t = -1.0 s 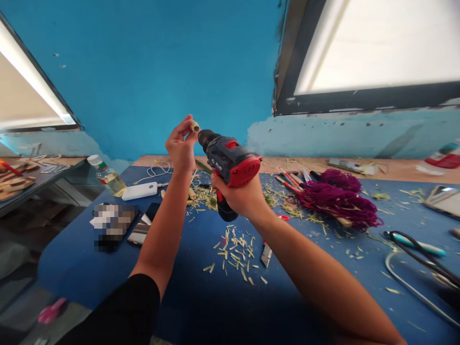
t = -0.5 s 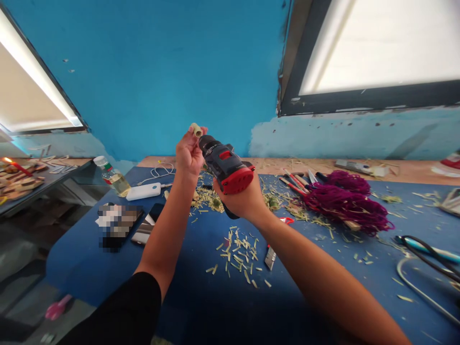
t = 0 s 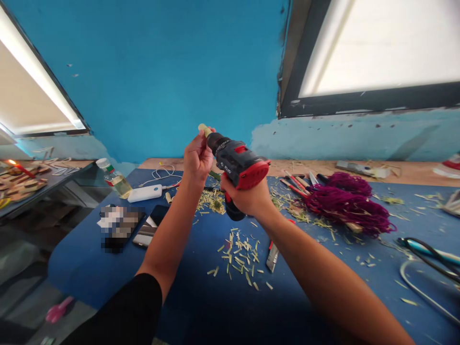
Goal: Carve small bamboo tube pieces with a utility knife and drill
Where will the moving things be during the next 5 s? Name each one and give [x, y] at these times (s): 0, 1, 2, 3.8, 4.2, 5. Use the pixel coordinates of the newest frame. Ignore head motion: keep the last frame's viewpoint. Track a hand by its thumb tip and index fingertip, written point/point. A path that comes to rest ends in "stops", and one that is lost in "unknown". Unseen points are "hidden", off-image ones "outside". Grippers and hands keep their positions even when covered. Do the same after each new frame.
red and black cordless drill: [236, 168] [235, 167] [239, 163] [304, 168] [311, 174] [329, 188]
pale peeled bamboo tube: [205, 130] [198, 127] [203, 129] [190, 129] [198, 131] [228, 150]
left hand: [201, 129]/[202, 122] [193, 126]/[195, 118] [195, 127]/[197, 118] [188, 122]/[193, 127] [197, 126]/[198, 124] [234, 152]/[227, 145]
right hand: [217, 179]/[226, 178] [215, 180]/[223, 176] [218, 177]/[227, 169] [291, 165]/[299, 164] unknown

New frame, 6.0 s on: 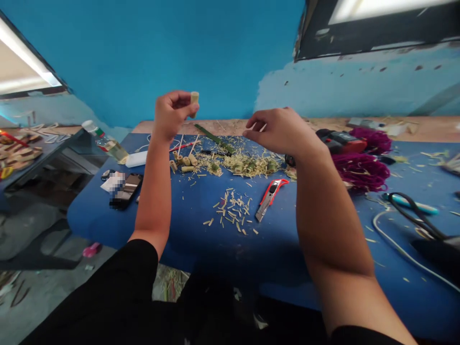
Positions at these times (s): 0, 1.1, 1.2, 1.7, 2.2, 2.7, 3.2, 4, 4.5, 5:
red utility knife: [269, 198] [269, 198] [269, 198] [268, 191] [329, 147] [364, 130] [303, 155] [289, 174] stops
short green bamboo tube: hidden hidden hidden hidden hidden [253, 150] [235, 182] [220, 156] [221, 157] [223, 161]
short green bamboo tube: hidden hidden hidden hidden hidden hidden hidden [246, 163] [247, 162] [269, 141]
left hand: [200, 105]/[190, 103] [173, 174]/[168, 169] [176, 170]/[173, 167] [256, 162]/[257, 162] unknown
right hand: [244, 135]/[248, 132] [269, 168]/[268, 168] [272, 177]/[267, 176] [287, 193]/[269, 189] [331, 168]/[328, 159] [341, 136]/[346, 134] [295, 162]/[295, 154] [241, 172]/[238, 153] [241, 168]/[241, 152] [276, 134]/[267, 146]

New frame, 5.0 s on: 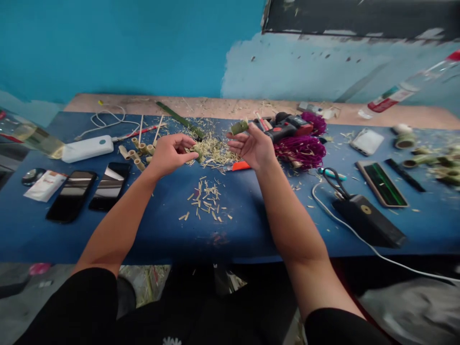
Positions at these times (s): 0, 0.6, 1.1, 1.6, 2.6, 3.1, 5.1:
red utility knife: [239, 166] [234, 167] [247, 162] [226, 165] hidden hidden hidden
short green bamboo tube: [193, 149] [208, 167] [206, 168] [204, 168] [206, 170] [204, 165] [176, 125]
short green bamboo tube: [239, 127] hidden hidden hidden [241, 149] stops
left hand: [198, 155]/[195, 147] [207, 170]/[208, 163] [206, 166]/[205, 156] [205, 164]/[205, 156] [206, 165]/[207, 158] [207, 162]/[204, 153] [167, 118]/[166, 120]
right hand: [246, 119]/[236, 131] [236, 167]/[237, 159] [248, 168]/[244, 164] [222, 155]/[230, 167] unknown

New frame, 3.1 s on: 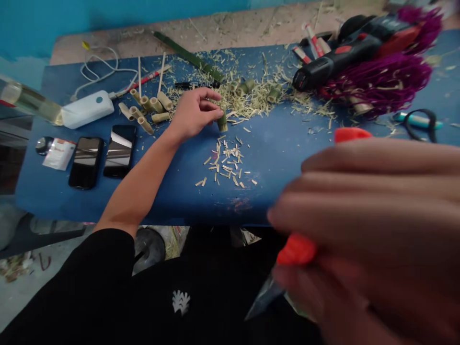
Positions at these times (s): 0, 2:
short green bamboo tube: [222, 121] [181, 48]
left hand: [226, 116]/[222, 103] [165, 32]/[164, 37]

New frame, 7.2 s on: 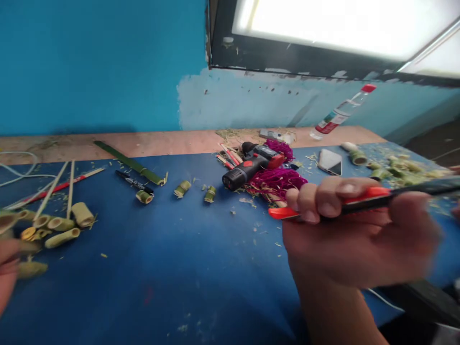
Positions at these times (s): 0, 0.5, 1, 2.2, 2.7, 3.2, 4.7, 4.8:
red utility knife: [359, 201] [346, 207] [332, 214] [223, 190] [165, 243] [177, 211] [177, 227] [177, 223]
short green bamboo tube: hidden hidden [53, 210] [168, 233] [154, 213] [151, 208] [163, 223] [160, 216]

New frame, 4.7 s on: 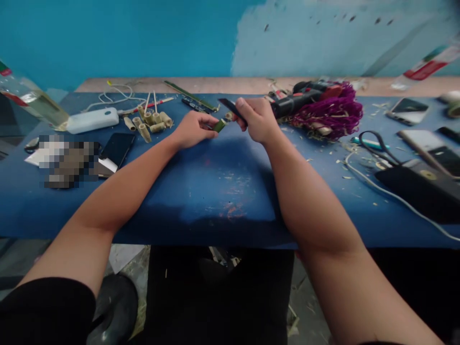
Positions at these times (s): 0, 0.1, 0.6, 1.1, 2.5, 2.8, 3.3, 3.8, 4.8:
red utility knife: [236, 111] [234, 113] [232, 131] [231, 130] [232, 130] [234, 132] [230, 132] [235, 134] [228, 136]
short green bamboo tube: [219, 126] [218, 119] [212, 133] [214, 136] stops
left hand: [217, 137]/[217, 127] [214, 131]/[212, 119] [214, 128]/[212, 122] [217, 132]/[218, 126] [218, 131]/[220, 128] [222, 130]/[221, 128] stops
right hand: [235, 95]/[234, 121] [231, 98]/[234, 123] [223, 120]/[237, 136] [225, 115]/[231, 131] [234, 117]/[235, 129] [234, 120]/[237, 129] [227, 123]/[235, 131] [234, 121]/[239, 128] [226, 122]/[231, 130]

